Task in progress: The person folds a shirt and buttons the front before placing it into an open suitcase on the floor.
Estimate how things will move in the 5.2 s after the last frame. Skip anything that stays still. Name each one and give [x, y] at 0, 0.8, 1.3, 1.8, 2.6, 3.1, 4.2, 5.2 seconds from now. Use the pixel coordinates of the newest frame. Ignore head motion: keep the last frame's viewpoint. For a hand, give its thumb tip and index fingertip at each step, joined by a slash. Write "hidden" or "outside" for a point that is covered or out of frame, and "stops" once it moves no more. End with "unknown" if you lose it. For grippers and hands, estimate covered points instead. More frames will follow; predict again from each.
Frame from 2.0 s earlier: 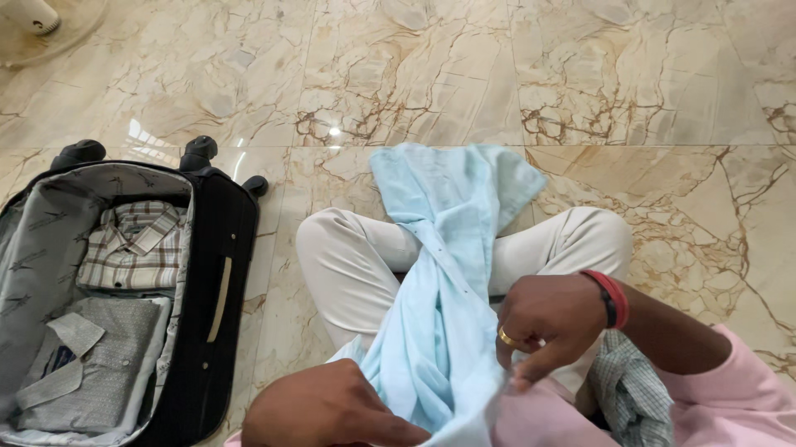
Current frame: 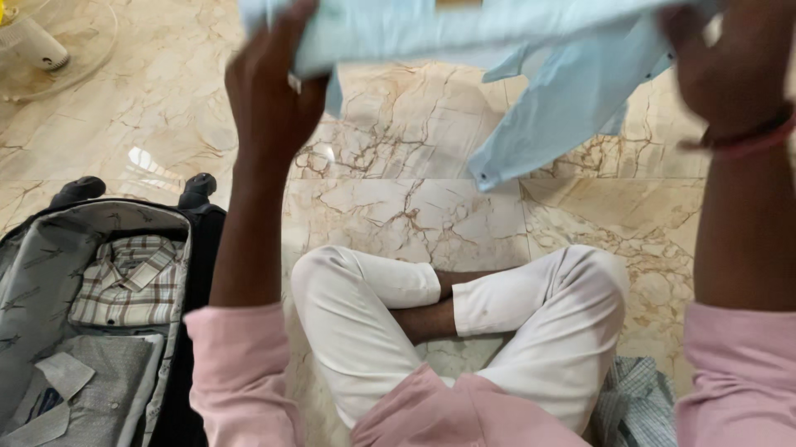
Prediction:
light blue button-up shirt: [522, 43] [426, 159] [428, 188] [413, 54] [435, 119] [432, 142] [441, 155] [441, 156]
left hand: [322, 53]/[313, 43] [341, 241]/[318, 209] [338, 128]/[326, 99] [268, 51]/outside [358, 202]/[356, 185] [360, 210]/[339, 194] [436, 242]/[432, 237] [441, 251]/[440, 242]
right hand: [628, 71]/[631, 64] [575, 223]/[576, 206] [516, 95]/[518, 93] [610, 34]/[624, 15] [544, 182]/[545, 177] [561, 187]/[566, 179] [455, 252]/[447, 251] [455, 254]/[450, 247]

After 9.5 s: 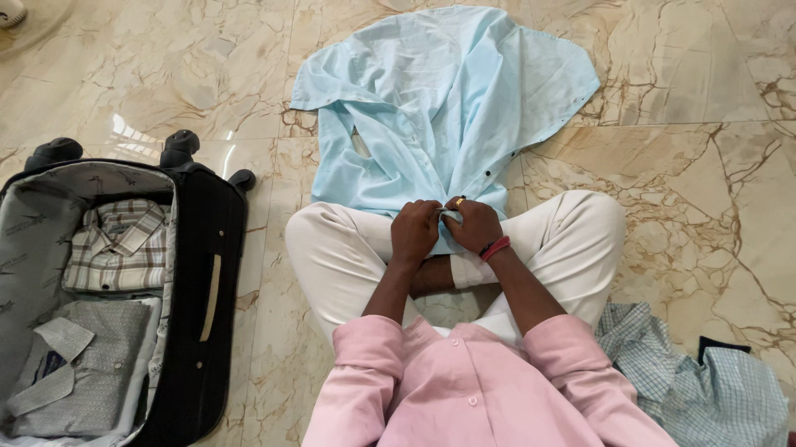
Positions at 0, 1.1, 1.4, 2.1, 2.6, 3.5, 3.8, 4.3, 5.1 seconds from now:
left hand: [437, 212]/[439, 207] [437, 216]/[439, 209] [438, 217]/[439, 211] [438, 218]/[437, 211] [436, 209]/[438, 206] [438, 214]/[438, 211] [438, 212]/[438, 211] [439, 217]/[440, 209] [436, 167]/[434, 175]
right hand: [445, 217]/[448, 209] [447, 216]/[447, 209] [446, 218]/[448, 211] [447, 217]/[447, 210] [449, 216]/[448, 208] [446, 219]/[446, 211] [446, 219]/[446, 212] [449, 217]/[446, 209] [481, 186]/[479, 186]

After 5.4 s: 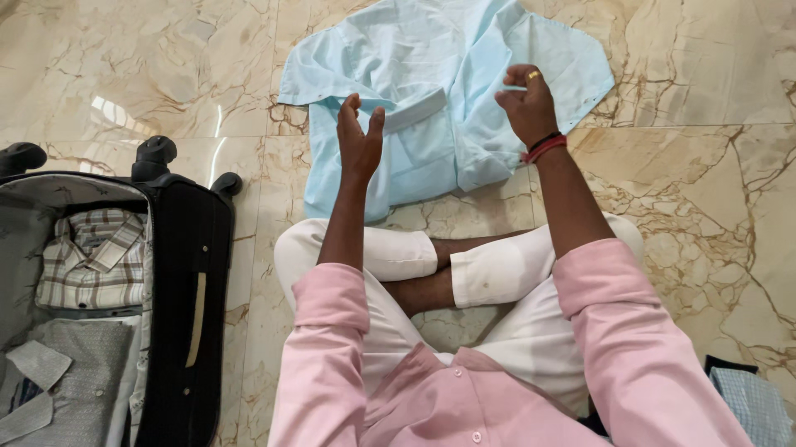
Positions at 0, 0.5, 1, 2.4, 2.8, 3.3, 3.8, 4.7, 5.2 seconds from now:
light blue button-up shirt: [433, 97] [430, 105] [448, 90] outside [411, 95] [419, 128] [435, 185] [439, 175] [441, 181]
left hand: [381, 115]/[361, 103] [381, 211]/[365, 202] [315, 153]/[314, 144] outside [314, 197]/[315, 183] [293, 229]/[291, 202] [390, 216]/[397, 193] [419, 215]/[411, 202] [417, 198]/[413, 199]
right hand: [493, 101]/[500, 86] [453, 198]/[474, 188] [600, 114]/[598, 107] [726, 6]/outside [572, 159]/[567, 148] [629, 183]/[620, 166] [552, 195]/[542, 187] [458, 223]/[453, 225] [451, 209]/[446, 207]

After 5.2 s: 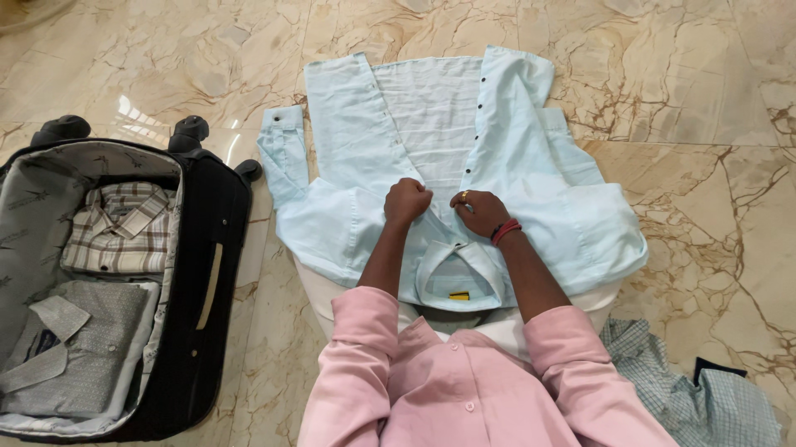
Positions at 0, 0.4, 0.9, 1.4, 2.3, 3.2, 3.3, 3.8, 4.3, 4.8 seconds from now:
left hand: [426, 195]/[422, 197] [437, 188]/[436, 185] [442, 193]/[434, 186] [446, 203]/[440, 191] [445, 207]/[441, 193] [444, 208]/[447, 195] [445, 208]/[446, 195] stops

